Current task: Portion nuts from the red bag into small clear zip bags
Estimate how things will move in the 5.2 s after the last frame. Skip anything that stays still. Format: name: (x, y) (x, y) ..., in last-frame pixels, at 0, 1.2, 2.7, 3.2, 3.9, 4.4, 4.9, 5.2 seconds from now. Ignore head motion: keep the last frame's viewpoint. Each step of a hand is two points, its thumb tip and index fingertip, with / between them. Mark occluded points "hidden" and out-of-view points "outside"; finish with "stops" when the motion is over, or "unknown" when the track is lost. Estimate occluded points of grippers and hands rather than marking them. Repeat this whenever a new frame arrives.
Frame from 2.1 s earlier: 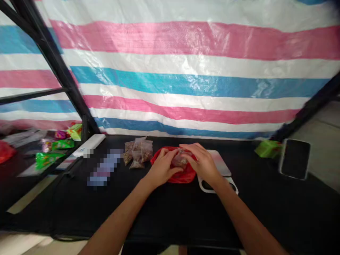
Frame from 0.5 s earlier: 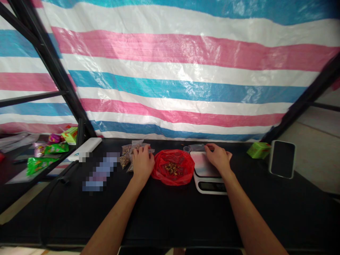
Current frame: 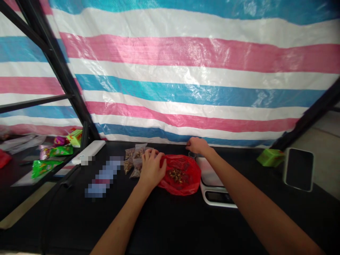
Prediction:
small clear zip bag: (193, 153) (207, 155) stops
small clear zip bag: (149, 152) (169, 160) (177, 163) (180, 160) (180, 161) (180, 161) (186, 150) (187, 144)
left hand: (163, 159)/(164, 157) (164, 156)/(168, 154) (170, 163)/(170, 168) (176, 173)/(177, 175) (181, 171)/(173, 168) (181, 171)/(173, 166) (165, 160)/(163, 158) (158, 163)/(163, 161)
right hand: (186, 147)/(187, 145) (172, 160)/(169, 159) (180, 159)/(179, 160) (180, 155)/(179, 144) (181, 160)/(178, 147) (181, 161)/(178, 146) (192, 144)/(193, 145) (195, 145)/(196, 147)

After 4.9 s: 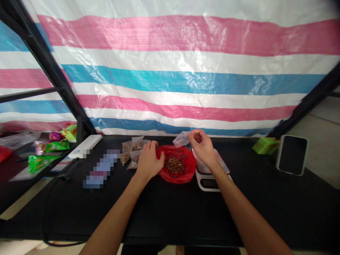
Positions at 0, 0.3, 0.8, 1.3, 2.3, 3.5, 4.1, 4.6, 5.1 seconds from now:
small clear zip bag: (182, 140) (182, 134) (192, 135) stops
small clear zip bag: (137, 143) (137, 143) (137, 143) (137, 142) (169, 143) (170, 152) (173, 146) (173, 150) (174, 150)
left hand: (162, 151)/(160, 149) (155, 154)/(160, 152) (144, 145)/(144, 143) (141, 146)/(139, 142) (160, 150)/(165, 148) (168, 155)/(167, 159) (170, 159)/(172, 162) (175, 162)/(169, 155) (178, 163)/(170, 152)
right hand: (188, 134)/(190, 135) (191, 134)/(192, 137) (201, 135)/(202, 135) (203, 136)/(202, 135) (174, 147)/(173, 146) (175, 152)/(177, 154) (178, 145)/(175, 135) (174, 149)/(174, 135) (176, 150)/(175, 135)

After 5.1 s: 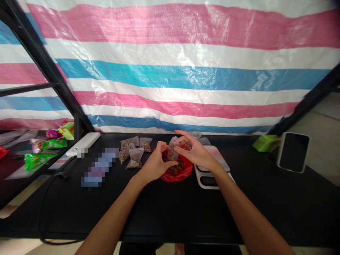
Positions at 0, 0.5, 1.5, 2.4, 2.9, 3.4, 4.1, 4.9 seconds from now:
small clear zip bag: (173, 148) (172, 150) (198, 131) (197, 137) stops
small clear zip bag: (146, 144) (146, 144) (146, 143) (169, 143) (167, 143) (168, 146) (173, 148) (176, 147)
left hand: (178, 161)/(170, 150) (177, 162)/(170, 152) (149, 148)/(143, 144) (160, 151)/(168, 144) (169, 149)/(169, 150) (169, 149)/(170, 153) (171, 156)/(171, 160) (174, 157)/(175, 157)
right hand: (176, 149)/(175, 132) (177, 149)/(175, 135) (207, 129)/(208, 126) (177, 145)/(175, 145) (170, 150)/(170, 152) (173, 150)/(171, 153) (176, 144)/(174, 136) (178, 143)/(178, 132)

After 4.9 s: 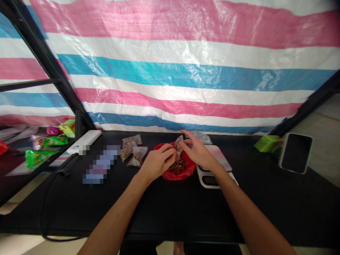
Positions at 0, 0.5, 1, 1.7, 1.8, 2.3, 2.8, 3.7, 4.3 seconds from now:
small clear zip bag: (178, 147) (176, 145) (176, 146) (179, 147) (179, 143) (201, 132) stops
small clear zip bag: (137, 157) (137, 157) (137, 157) (137, 157) (137, 157) (141, 151) (143, 147) (173, 147) (171, 148)
left hand: (176, 157)/(177, 157) (178, 158)/(171, 138) (178, 158)/(175, 142) (174, 151)/(172, 139) (161, 143)/(161, 136) (148, 149)/(144, 144) (141, 146)/(147, 139) (168, 148)/(170, 148) (171, 148)/(172, 152)
right hand: (180, 142)/(180, 131) (179, 146)/(177, 133) (180, 147)/(178, 131) (183, 140)/(186, 139) (185, 137)/(189, 134) (208, 131)/(209, 131) (207, 134)/(208, 125) (175, 147)/(171, 148) (173, 150)/(171, 149)

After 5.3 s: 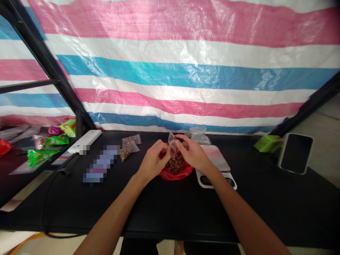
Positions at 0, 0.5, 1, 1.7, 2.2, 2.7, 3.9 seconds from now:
small clear zip bag: (173, 145) (176, 143) (171, 146) (172, 146) (173, 144) (180, 133) (178, 136)
small clear zip bag: (128, 149) (128, 149) (128, 149) (128, 149) (128, 149) (128, 149) (145, 140)
left hand: (170, 150)/(169, 155) (174, 155)/(170, 144) (176, 157)/(173, 143) (176, 157)/(173, 140) (176, 155)/(174, 144) (158, 149)/(155, 148) (147, 138)/(149, 133)
right hand: (176, 143)/(173, 137) (176, 144)/(177, 131) (175, 147)/(175, 132) (178, 145)/(177, 143) (181, 141)/(184, 141) (189, 136)/(191, 136) (181, 142)/(175, 143)

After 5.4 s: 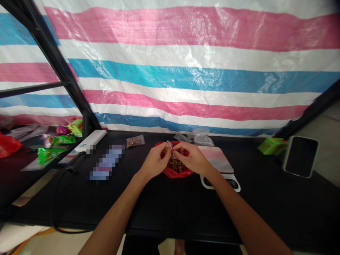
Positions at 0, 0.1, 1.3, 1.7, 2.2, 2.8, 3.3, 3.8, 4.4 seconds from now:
small clear zip bag: (170, 149) (172, 152) (177, 143) (176, 143) (176, 143) (177, 141) (163, 131) (165, 134) (168, 137)
small clear zip bag: (135, 142) (135, 142) (135, 142) (135, 142) (135, 142) (135, 142) (135, 142) (149, 140) (165, 139)
left hand: (172, 149)/(172, 154) (171, 152)/(171, 156) (177, 155)/(170, 153) (176, 154)/(171, 152) (174, 153)/(170, 153) (168, 145)/(165, 144) (154, 133)/(153, 133) (147, 139)/(148, 134) (169, 143)/(173, 131)
right hand: (175, 152)/(172, 153) (175, 152)/(173, 155) (179, 145)/(180, 133) (179, 148)/(180, 132) (181, 143)/(181, 132) (185, 140)/(185, 135) (192, 136)/(189, 135) (195, 134)/(191, 134) (182, 142)/(179, 140)

